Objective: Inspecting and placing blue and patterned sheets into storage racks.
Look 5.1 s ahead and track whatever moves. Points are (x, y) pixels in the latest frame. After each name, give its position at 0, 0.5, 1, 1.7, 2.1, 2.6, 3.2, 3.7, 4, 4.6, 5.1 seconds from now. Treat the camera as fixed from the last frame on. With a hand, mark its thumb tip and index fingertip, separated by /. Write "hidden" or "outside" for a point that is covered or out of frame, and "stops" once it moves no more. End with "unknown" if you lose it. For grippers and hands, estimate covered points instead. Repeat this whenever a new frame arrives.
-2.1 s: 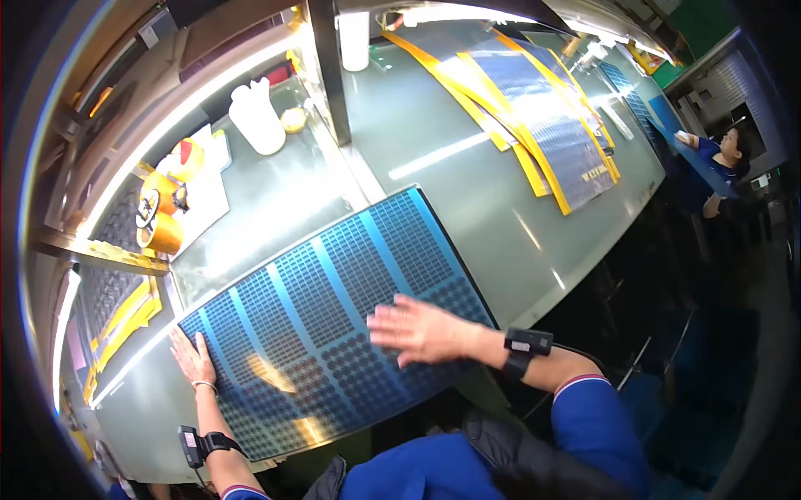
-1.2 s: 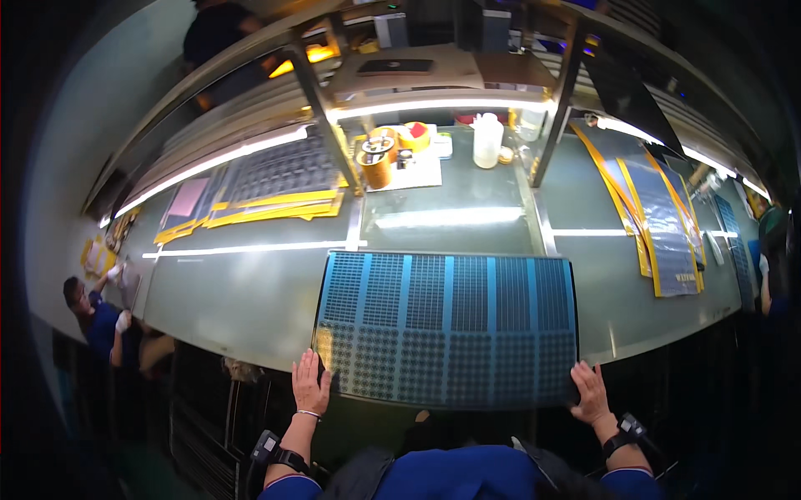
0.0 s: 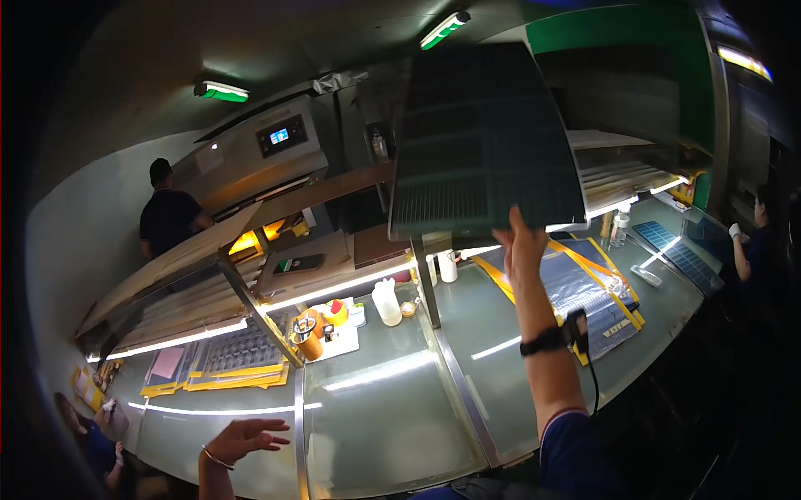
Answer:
blue panel with grid-patterned film: (482, 147) (491, 166) (491, 166) hidden hidden hidden hidden hidden hidden hidden hidden
blue sheet: (496, 217) (492, 217) (518, 312) (341, 453) (354, 421) (354, 421) (354, 421) (354, 421) (354, 421) (271, 468) (270, 466)
transparent film with black pattern: (496, 217) (492, 217) (518, 312) (341, 453) (354, 421) (354, 421) (354, 421) (354, 421) (354, 421) (271, 468) (269, 466)
left hand: (270, 437)/(280, 422) (255, 483)/(259, 476) (337, 464)/(345, 459) (290, 457)/(295, 455) (432, 456)/(421, 440) (442, 457)/(433, 437) (450, 451)/(441, 431) (454, 460)/(442, 440) outside/(353, 493) outside outside
right hand: (515, 208)/(520, 204) (528, 232)/(537, 240) (550, 389)/(554, 376) outside (545, 468)/(545, 473) (548, 485)/(549, 487) (540, 481)/(539, 485) (558, 477)/(558, 475) (598, 455)/(603, 451) (361, 431)/(357, 421) (300, 481)/(286, 471)

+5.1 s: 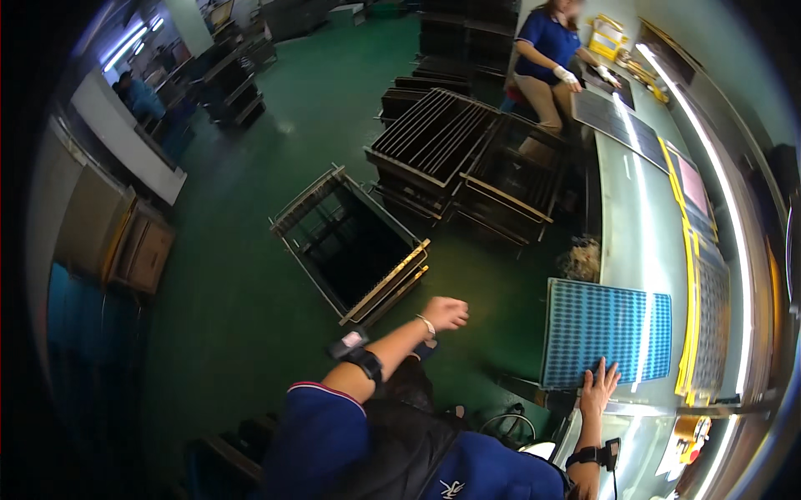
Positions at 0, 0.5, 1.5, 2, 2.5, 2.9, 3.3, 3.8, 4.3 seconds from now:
blue sheet: (609, 335) (624, 331) (630, 322) (630, 322) (630, 322) (630, 322) (630, 322) (630, 322) (640, 318)
transparent film with black pattern: (609, 335) (624, 331) (629, 322) (629, 322) (629, 322) (629, 322) (629, 322) (636, 318) (636, 317)
blue sheet: hidden (341, 240) (547, 121) (628, 463) (597, 459) (594, 453) (590, 458) (598, 455) (638, 456)
left hand: (460, 307)/(462, 310) (360, 247)/(351, 249) (481, 178)/(484, 164) (562, 483)/(563, 480) (540, 346)/(570, 336) (546, 328)/(576, 327) (562, 314)/(581, 307) (549, 340)/(567, 335) (556, 339)/(562, 343)
right hand: (587, 373)/(601, 358) (615, 380)/(631, 376) (567, 408)/(576, 406) outside outside outside outside outside (615, 354)/(631, 343)

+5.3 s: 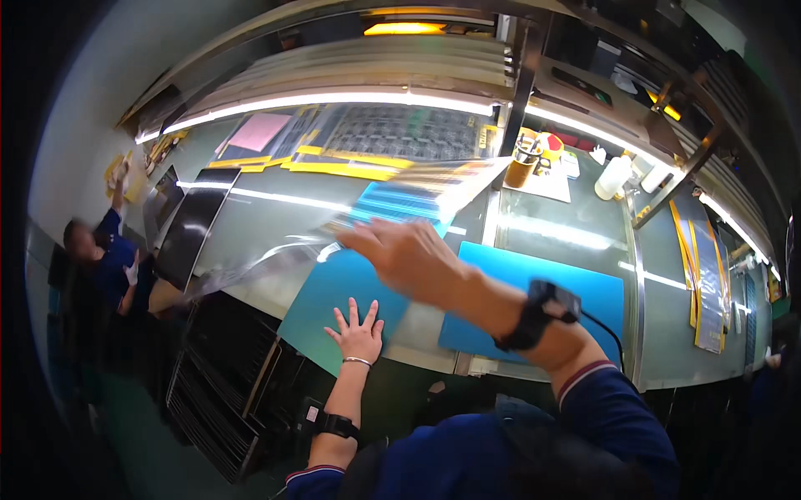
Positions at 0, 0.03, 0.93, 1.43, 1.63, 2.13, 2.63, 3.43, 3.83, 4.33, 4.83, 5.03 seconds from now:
blue sheet: (357, 281) (353, 283) (366, 265) stops
transparent film with black pattern: (357, 222) (354, 229) (528, 320) (534, 310) (533, 310) (533, 310) (535, 310) (540, 315) (540, 313) (530, 316) stops
left hand: (381, 323)/(375, 304) (379, 320)/(374, 302) (436, 335)/(443, 314) (445, 341)/(458, 312) (445, 344)/(458, 312) (447, 348)/(458, 311) (446, 349)/(458, 312) (436, 349)/(452, 312) (436, 349)/(450, 313) unknown
right hand: (372, 251)/(347, 239) (389, 266)/(365, 252) (604, 376)/(603, 372) (618, 351)/(621, 345) (617, 352)/(621, 346) (618, 352)/(621, 346) (617, 353)/(621, 347) (624, 320)/(627, 304) (614, 292)/(614, 282) (612, 292)/(611, 284) (608, 295)/(618, 282) (605, 295)/(616, 282)

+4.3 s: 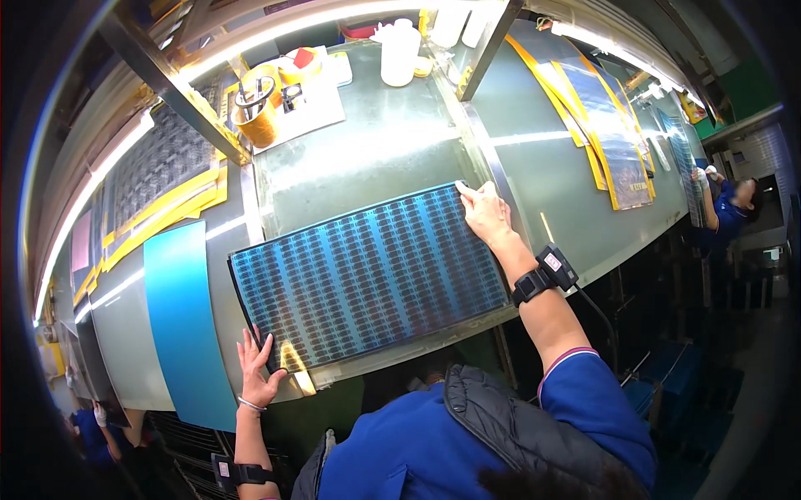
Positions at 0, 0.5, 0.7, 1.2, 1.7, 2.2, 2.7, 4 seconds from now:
transparent film with black pattern: (369, 275) (361, 281) (364, 282) (382, 272) (380, 273) (376, 274) (361, 279) (365, 250)
blue sheet: (369, 275) (369, 275) (369, 275) (369, 275) (369, 275) (369, 275) (363, 271) (367, 241)
right hand: (462, 198)/(458, 186) (456, 206)/(466, 182) (453, 208)/(462, 183) (486, 310)/(494, 250) (489, 305)/(492, 257) (456, 217)/(467, 183) (491, 322)/(499, 270) (505, 197)/(509, 196)

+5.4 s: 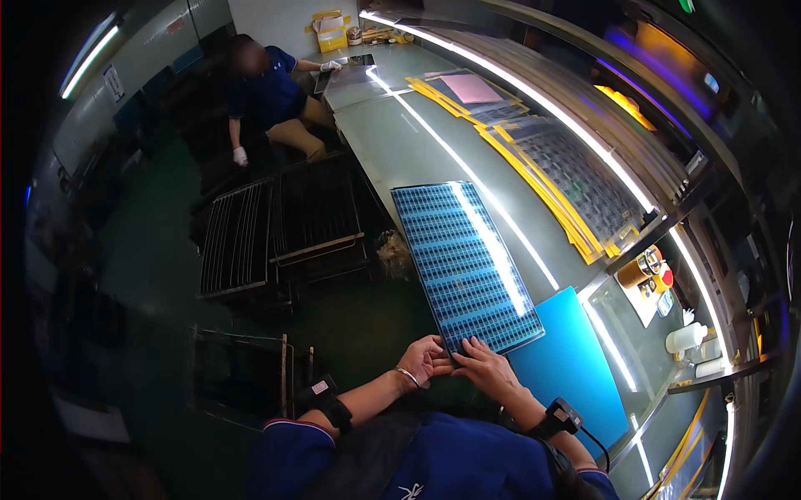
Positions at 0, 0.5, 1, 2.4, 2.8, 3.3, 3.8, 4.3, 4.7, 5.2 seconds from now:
transparent film with black pattern: (466, 269) (469, 271) (469, 277) (471, 278) (472, 277) (470, 271) (467, 268) (470, 267) (453, 271) (531, 248)
blue sheet: (466, 269) (467, 270) (465, 276) (466, 275) (468, 275) (466, 270) (465, 267) (460, 277) (442, 295) (264, 345)
left hand: (437, 349)/(447, 339) (438, 359)/(449, 344) (440, 362)/(449, 347) (447, 347)/(454, 340) (448, 344)/(453, 342) (453, 347)/(453, 345) (452, 346)/(453, 348) (434, 321)/(447, 323) (424, 314)/(422, 300) (266, 374)/(258, 365)
right hand: (456, 375)/(456, 353) (462, 375)/(456, 360) (457, 385)/(462, 371) (455, 378)/(471, 348) (456, 368)/(471, 344) (457, 360)/(470, 342) (454, 358)/(466, 342) (474, 340)/(478, 346) (489, 334)/(487, 332) (591, 297)/(587, 301)

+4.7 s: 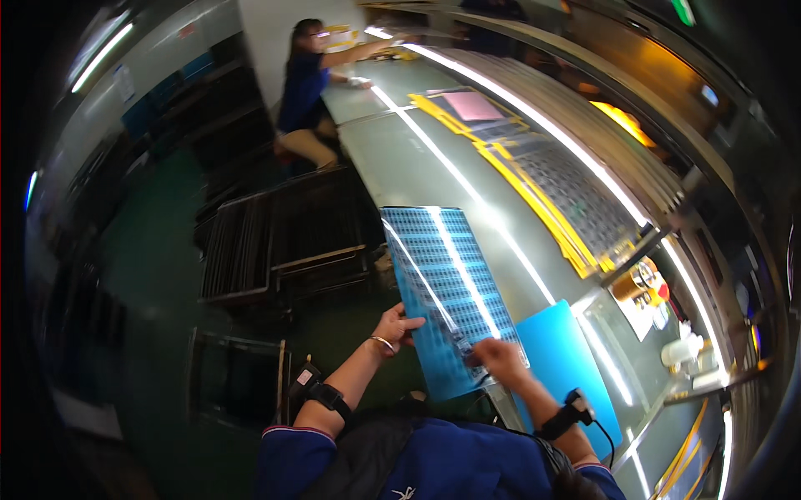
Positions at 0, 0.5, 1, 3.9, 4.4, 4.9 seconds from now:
transparent film with black pattern: (453, 281) (533, 263) (549, 277) (550, 324) (544, 415) (573, 390)
blue sheet: (442, 304) (262, 343) (206, 366) hidden hidden hidden
left hand: (423, 321)/(422, 307) (266, 370)/(258, 361) (217, 375)/(212, 370) (272, 299)/(269, 293) (450, 416)/(471, 415) (524, 319)/(532, 305)
right hand: (486, 344)/(484, 342) (589, 313)/(586, 316) (609, 318)/(606, 319) (591, 391)/(590, 392) outside/(551, 486) (592, 476)/(593, 471)

